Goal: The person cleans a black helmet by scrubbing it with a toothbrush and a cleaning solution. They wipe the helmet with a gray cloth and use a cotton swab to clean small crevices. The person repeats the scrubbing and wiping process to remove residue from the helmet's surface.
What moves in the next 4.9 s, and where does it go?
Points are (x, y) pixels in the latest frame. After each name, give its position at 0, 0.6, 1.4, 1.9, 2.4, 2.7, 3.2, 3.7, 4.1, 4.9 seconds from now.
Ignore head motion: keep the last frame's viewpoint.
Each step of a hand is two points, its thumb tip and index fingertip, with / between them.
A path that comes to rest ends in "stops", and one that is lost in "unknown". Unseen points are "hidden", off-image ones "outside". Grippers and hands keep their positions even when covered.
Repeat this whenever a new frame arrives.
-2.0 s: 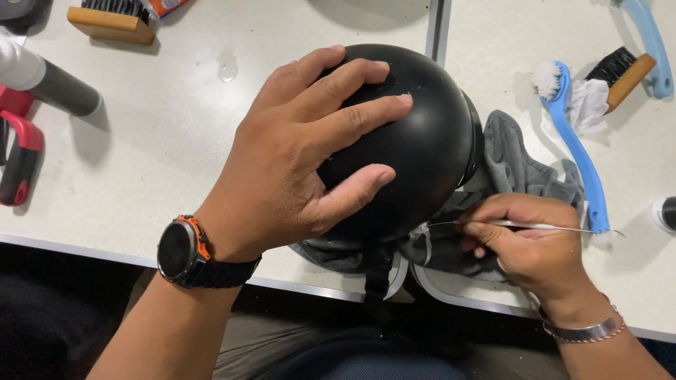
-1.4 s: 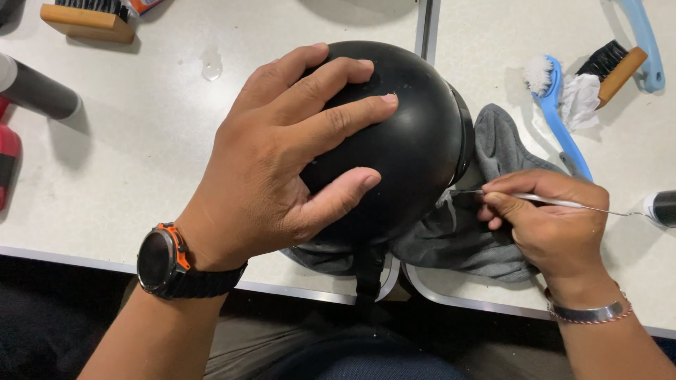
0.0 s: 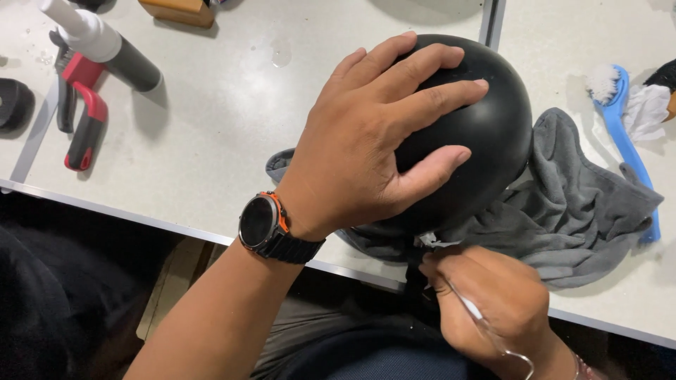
metal pick with white handle: (469, 306) (510, 286) (523, 266) (518, 291) (538, 296) (527, 290) (531, 289) (518, 255) (478, 283) (398, 292)
small white tissue wad: (431, 240) (423, 242) (424, 241) (423, 242) (422, 243) (422, 242) (421, 241) (414, 241) (378, 241) (346, 232)
right hand: (439, 263)/(428, 269) (455, 251)/(442, 266) (466, 248)/(468, 258) (459, 258)/(460, 275) (476, 261)/(479, 269) (460, 255)/(461, 269) (459, 255)/(463, 269) (456, 245)/(459, 253) (418, 257)/(409, 260) (368, 253)/(351, 245)

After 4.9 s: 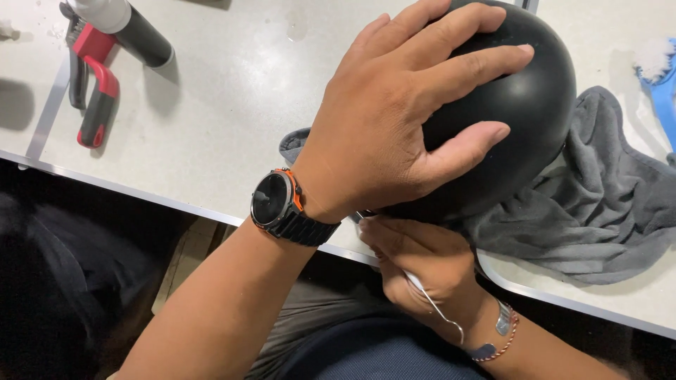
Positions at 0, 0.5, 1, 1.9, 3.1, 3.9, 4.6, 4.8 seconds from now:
black helmet: (471, 110) (468, 112) (466, 113) (469, 114) (462, 121) (447, 122) stops
metal pick with white handle: (412, 280) (375, 282) (388, 279) (387, 289) (548, 311) outside outside outside
small white tissue wad: (358, 216) (354, 214) (349, 212) (349, 214) (498, 220) (586, 228) hidden hidden
left hand: (500, 127)/(521, 60) (501, 124)/(522, 57) (493, 127)/(520, 53) (493, 130)/(519, 57) (499, 124)/(525, 52) (502, 209)/(509, 209) (653, 161)/(638, 162) (621, 138)/(656, 92)
right hand: (381, 238)/(364, 230) (362, 233)/(340, 217) (366, 241)/(358, 237) (376, 252)/(369, 259) (519, 281)/(509, 271) (669, 293)/(659, 275) outside outside

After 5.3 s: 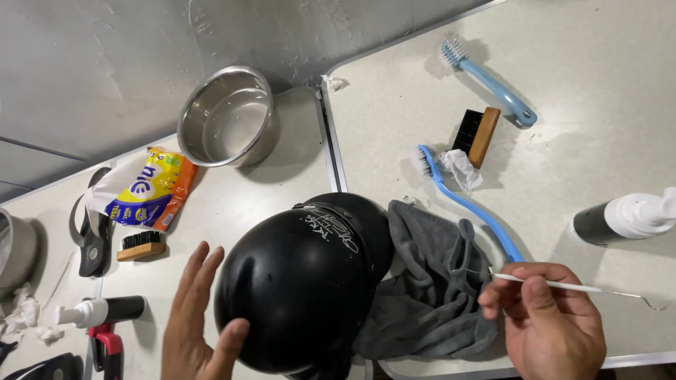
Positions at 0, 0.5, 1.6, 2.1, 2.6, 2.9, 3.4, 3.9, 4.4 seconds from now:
metal pick with white handle: (551, 284) (420, 235) (415, 244) stops
left hand: (243, 321)/(217, 251) (259, 322)/(233, 258) stops
right hand: (533, 276)/(513, 271) (393, 236)/(393, 243) (384, 254)/(398, 253) (380, 258)/(395, 258) (382, 253)/(398, 254) (382, 255)/(398, 256) (382, 257)/(397, 257) stops

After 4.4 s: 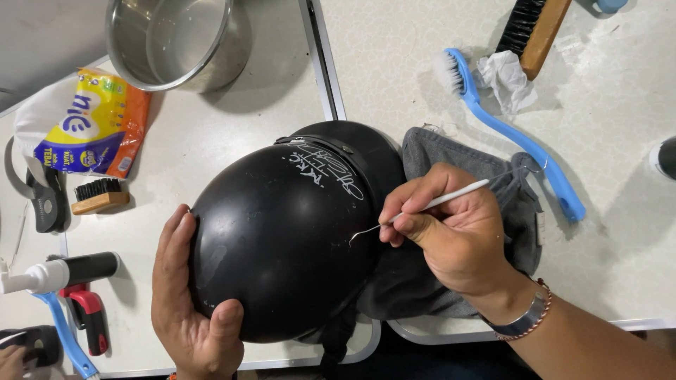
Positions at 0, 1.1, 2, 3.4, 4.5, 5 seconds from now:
black helmet: (289, 234) (280, 225) (282, 230) (283, 227) (278, 241) (283, 264)
metal pick with white handle: (441, 198) (415, 191) (421, 198) (409, 198) (407, 194) (439, 190)
left hand: (229, 303)/(188, 221) (221, 293)/(189, 217) (219, 293)/(186, 217) (223, 298)/(185, 218) (214, 295)/(185, 222) (215, 296)/(185, 223)
right hand: (394, 217)/(413, 215) (389, 222)/(405, 208) (388, 221)/(406, 209) (387, 222)/(401, 217) (388, 216)/(382, 193) (437, 221)/(424, 205)

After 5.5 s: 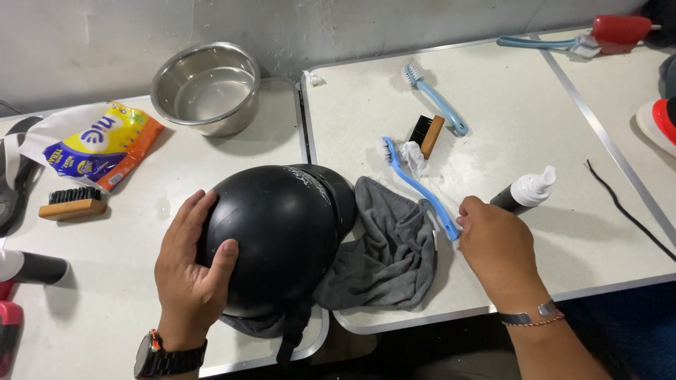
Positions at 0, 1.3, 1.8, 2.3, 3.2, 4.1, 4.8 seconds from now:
black helmet: (277, 241) (276, 240) (280, 231) (278, 215) stops
long curved blue brush with white bristles: (423, 190) (398, 164) (408, 174) (377, 275) (383, 274) (355, 275) (360, 264)
right hand: (471, 222)/(467, 227) (407, 193)/(403, 203) (414, 183)/(414, 179) (386, 287)/(382, 286) (379, 275)/(365, 284) (340, 273)/(329, 275) (347, 261)/(335, 253)

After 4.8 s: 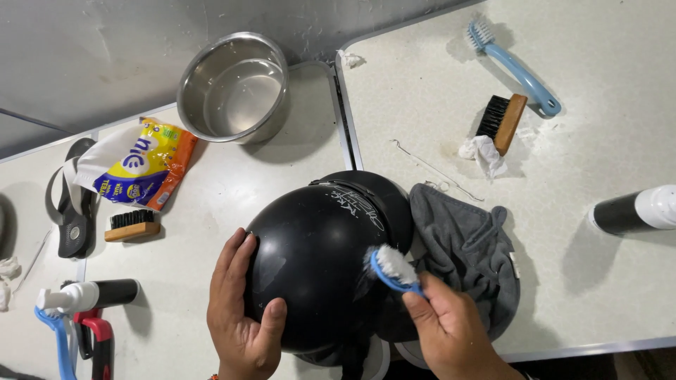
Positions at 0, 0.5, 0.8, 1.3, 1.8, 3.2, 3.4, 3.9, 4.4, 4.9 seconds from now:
black helmet: (325, 262) (322, 261) (317, 261) (316, 266) (316, 274) (320, 264) stops
long curved blue brush with white bristles: (425, 300) (411, 311) (398, 319) (410, 286) (418, 289) (421, 304) (442, 286) (437, 292) (428, 309) (412, 319)
right hand: (408, 294)/(393, 279) (390, 311)/(406, 317) (373, 323)/(394, 323) (384, 285)/(406, 293) (392, 292)/(421, 298) (396, 304)/(410, 305) (421, 283)/(437, 292) (414, 292)/(413, 287) (404, 305)/(410, 307) (387, 319)/(400, 325)

